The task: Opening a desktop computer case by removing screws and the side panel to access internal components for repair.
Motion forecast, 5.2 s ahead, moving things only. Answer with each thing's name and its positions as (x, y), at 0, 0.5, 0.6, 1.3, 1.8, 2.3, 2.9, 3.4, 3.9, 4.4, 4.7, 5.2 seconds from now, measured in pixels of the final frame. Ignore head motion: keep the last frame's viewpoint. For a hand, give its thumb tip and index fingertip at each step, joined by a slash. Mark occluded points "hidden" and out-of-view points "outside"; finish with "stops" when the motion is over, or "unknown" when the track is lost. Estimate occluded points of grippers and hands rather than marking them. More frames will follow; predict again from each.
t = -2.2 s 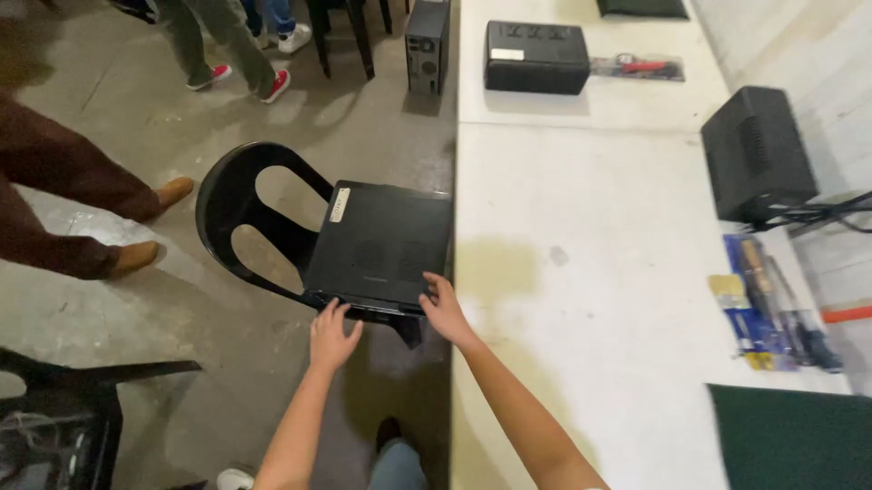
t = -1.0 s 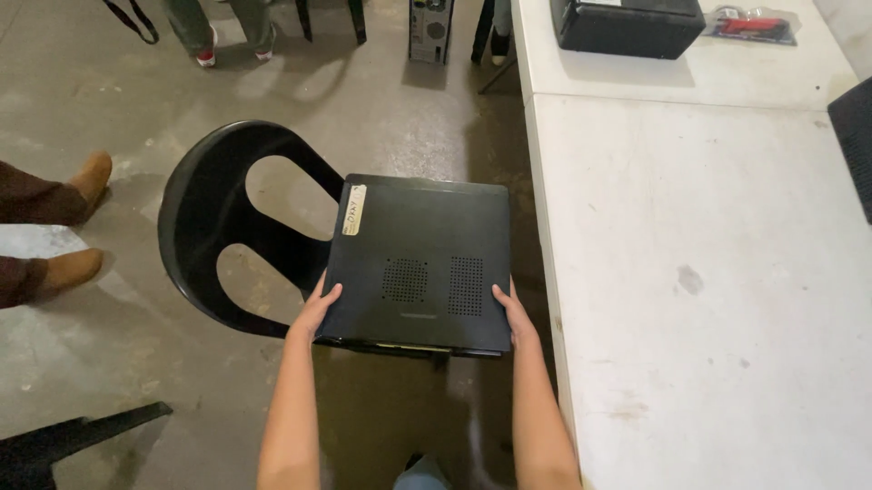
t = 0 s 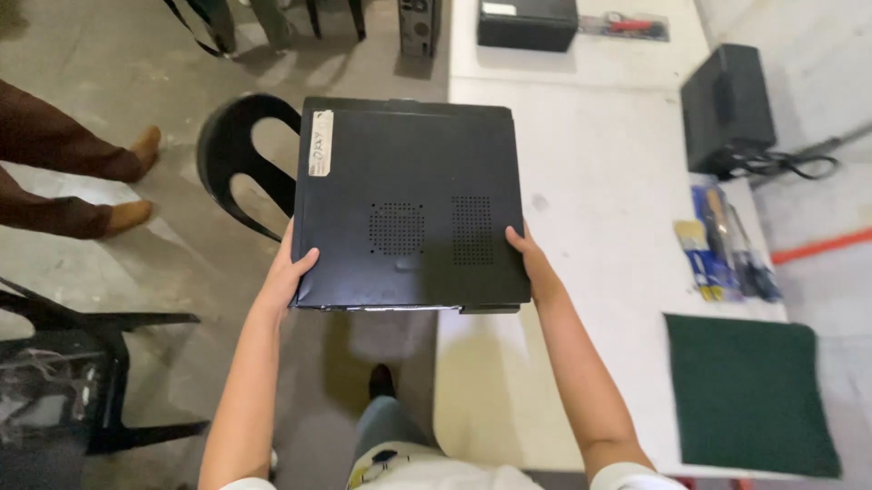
black desktop computer case: (410, 206) (603, 305) (614, 314) stops
black vented side panel: (410, 204) (605, 304) (616, 314) stops
long black-handled screwdriver: (748, 267) (748, 267) (748, 267) (748, 267) (748, 267) (748, 267) (748, 267) (769, 263) (639, 477) outside outside outside
left hand: (322, 245)/(298, 211) (521, 344)/(488, 305) (536, 356)/(503, 315) (536, 365)/(510, 325) (565, 429)/(562, 374) (573, 426)/(561, 374) (571, 419)/(559, 369) (568, 417)/(563, 367) (556, 420)/(569, 385) (549, 425)/(567, 412) stops
right hand: (494, 216)/(506, 196) (721, 335)/(715, 305) (730, 349)/(725, 318) (737, 360)/(736, 331) (763, 368)/(761, 350) (751, 298)/(760, 289) (742, 277)/(763, 273) (776, 290)/(771, 288) outside outside outside outside

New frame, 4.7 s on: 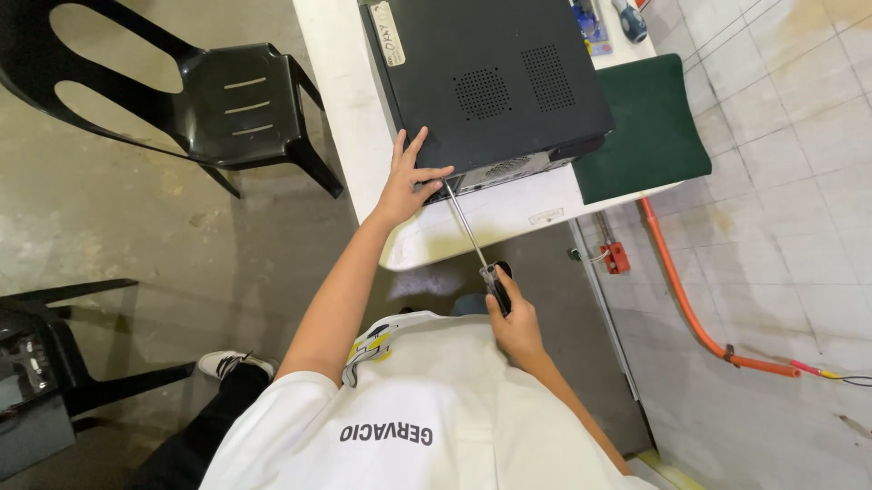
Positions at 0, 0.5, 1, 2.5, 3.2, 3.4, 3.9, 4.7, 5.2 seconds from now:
black desktop computer case: (485, 84) (485, 84) (485, 84) (485, 84) (485, 84) (485, 84) (483, 72) (487, 66) (484, 51)
black vented side panel: (488, 79) (488, 79) (488, 79) (488, 79) (488, 79) (488, 79) (486, 68) (490, 64) (487, 51)
long black-handled screwdriver: (485, 267) (480, 266) (473, 268) (479, 264) (479, 264) (479, 267) (496, 258) (490, 253) (481, 241)
left hand: (443, 182)/(454, 168) (444, 183)/(454, 168) (444, 178)/(455, 164) (445, 207)/(415, 172) (476, 265)/(490, 250) (472, 246)/(476, 240) (420, 99)/(393, 78) (411, 108)/(381, 87) (437, 155)/(434, 125)
right hand: (489, 299)/(496, 267) (489, 296)/(494, 267) (491, 290)/(477, 276) (485, 299)/(486, 259) (499, 292)/(480, 289) (480, 303)/(493, 288) (510, 296)/(498, 280) (504, 260)/(488, 259) (480, 264)/(478, 233)

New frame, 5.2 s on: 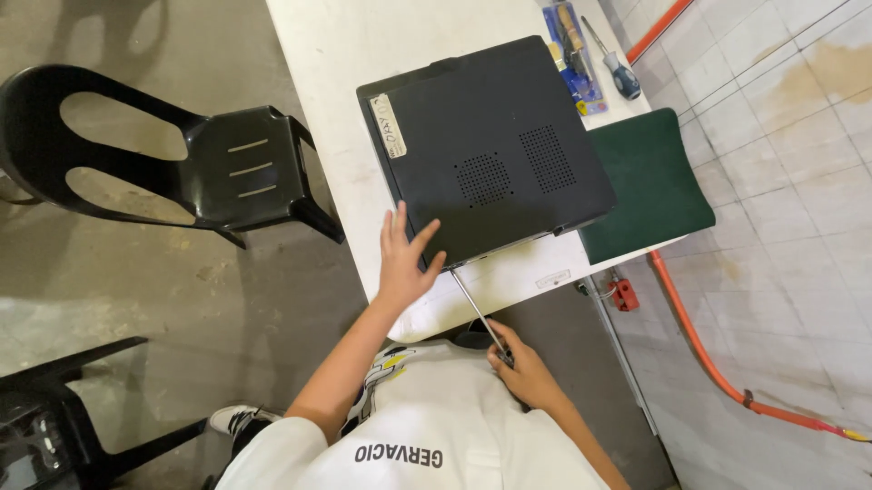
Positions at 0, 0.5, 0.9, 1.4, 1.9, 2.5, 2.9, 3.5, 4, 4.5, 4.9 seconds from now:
black desktop computer case: (484, 152) (498, 160) (493, 154) (478, 115) (468, 109) stops
black vented side panel: (486, 152) (501, 160) (497, 154) (481, 113) (470, 104) stops
long black-handled screwdriver: (490, 331) (488, 318) (503, 304) (481, 265) (487, 277) (474, 279) (473, 284) (471, 288) (472, 289) (476, 290) (475, 283)
left hand: (443, 251)/(438, 222) (422, 77)/(404, 56) (418, 61)/(398, 93) (400, 23)/(383, 54) (381, 100)/(356, 68) (388, 147)/(367, 131) (401, 215)/(391, 217) (435, 211)/(430, 218) stops
right hand: (491, 356)/(487, 320) (499, 353)/(490, 316) (518, 338)/(499, 299) (487, 296)/(479, 262) (498, 291)/(481, 286) (478, 296)/(468, 280) (471, 304)/(474, 281) (466, 304)/(467, 277) (487, 301)/(471, 277) (473, 308)/(480, 289) (486, 312)/(479, 281)

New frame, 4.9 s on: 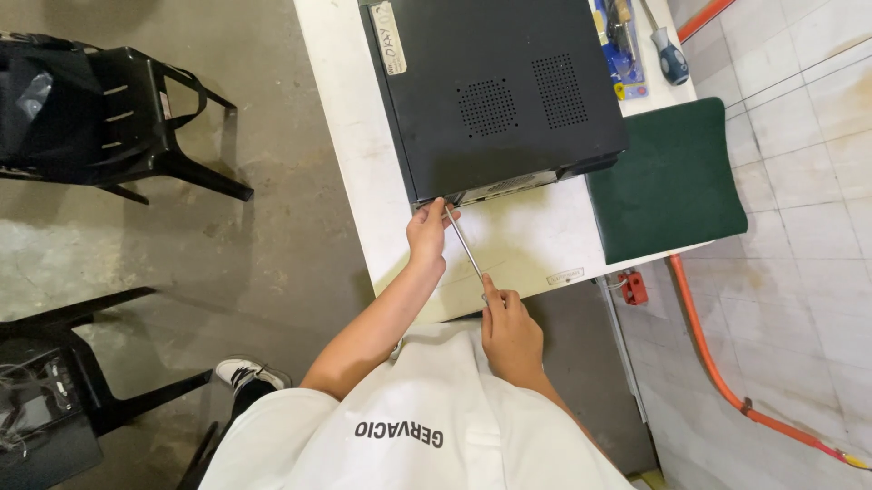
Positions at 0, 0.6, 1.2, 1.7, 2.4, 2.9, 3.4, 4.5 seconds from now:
black vented side panel: (495, 86) (495, 86) (495, 86) (495, 86) (495, 86) (495, 86) (507, 91) (821, 287)
long black-handled screwdriver: (482, 282) (509, 295) (493, 255) (492, 256) (497, 267) stops
left hand: (440, 200)/(444, 202) (444, 197)/(439, 202) (427, 201)/(437, 205) (418, 208)/(426, 210) (422, 208)/(430, 209) (412, 221)/(424, 223) (358, 230)/(377, 228) (478, 256)/(482, 259)
right hand: (490, 312)/(486, 279) (517, 321)/(508, 292) (505, 267)/(494, 257) (509, 271)/(490, 247) (512, 234)/(497, 222) (496, 189)/(482, 161) (509, 185)/(498, 172) outside

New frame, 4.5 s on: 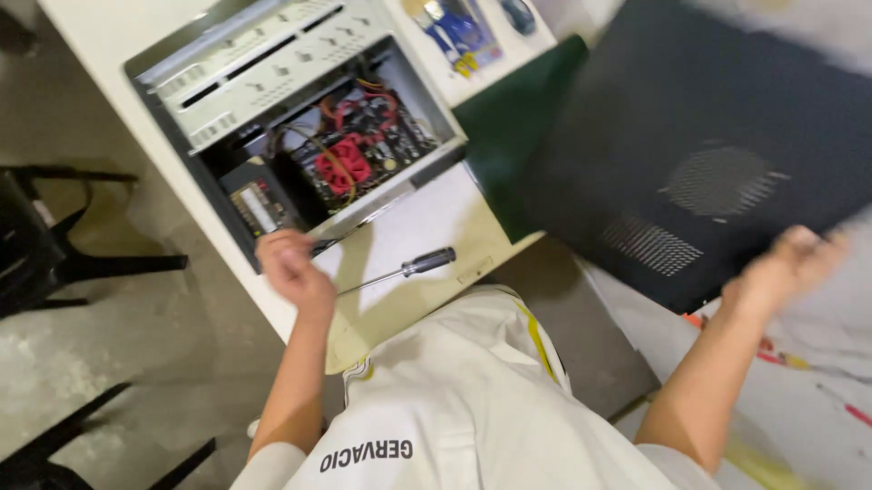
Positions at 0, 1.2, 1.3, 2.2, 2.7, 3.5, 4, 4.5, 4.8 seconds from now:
black vented side panel: (708, 147) outside outside outside outside outside stops
left hand: (282, 252)/(306, 252) (308, 226)/(321, 232) (309, 228)/(329, 240) (331, 224)/(355, 237) (360, 249)/(359, 251) (451, 101)/(453, 104) (272, 198)/(256, 192) (255, 249)/(241, 245) (239, 230)/(224, 220)
right hand: (807, 228)/(845, 235) outside outside outside outside (455, 101)/(451, 98) (460, 33)/(462, 27) (470, 68)/(475, 74) (449, 213)/(438, 199)

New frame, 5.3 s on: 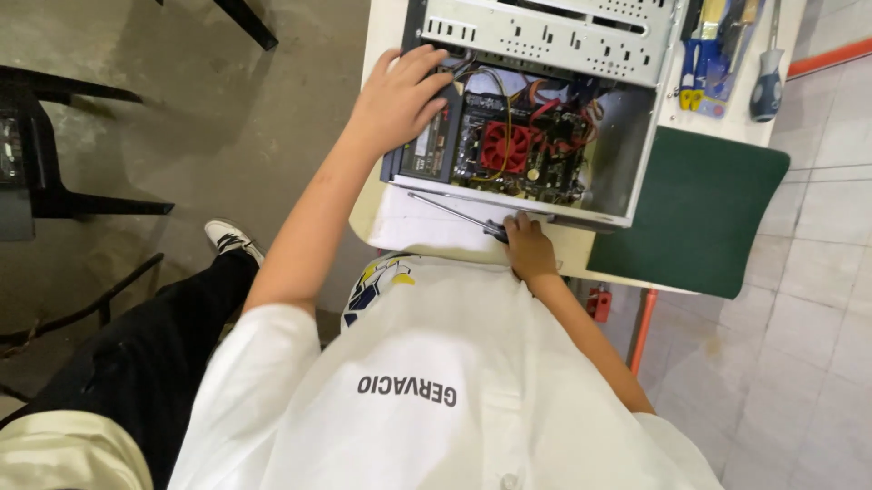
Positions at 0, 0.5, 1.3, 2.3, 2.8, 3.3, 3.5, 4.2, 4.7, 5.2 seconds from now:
long black-handled screwdriver: (484, 226) (460, 239) (436, 252) (429, 250) (424, 259) (414, 260) (414, 260) (411, 257) (403, 257) (419, 262)
left hand: (444, 99)/(451, 77) (456, 91)/(451, 77) stops
right hand: (505, 242)/(508, 221) (480, 265)/(480, 245) (453, 280)/(460, 263) (444, 284)/(452, 268) (440, 291)/(442, 276) (416, 291)/(429, 287) (416, 285)/(427, 284) (425, 272)/(410, 290) (416, 272)/(408, 286) (417, 276)/(423, 281)

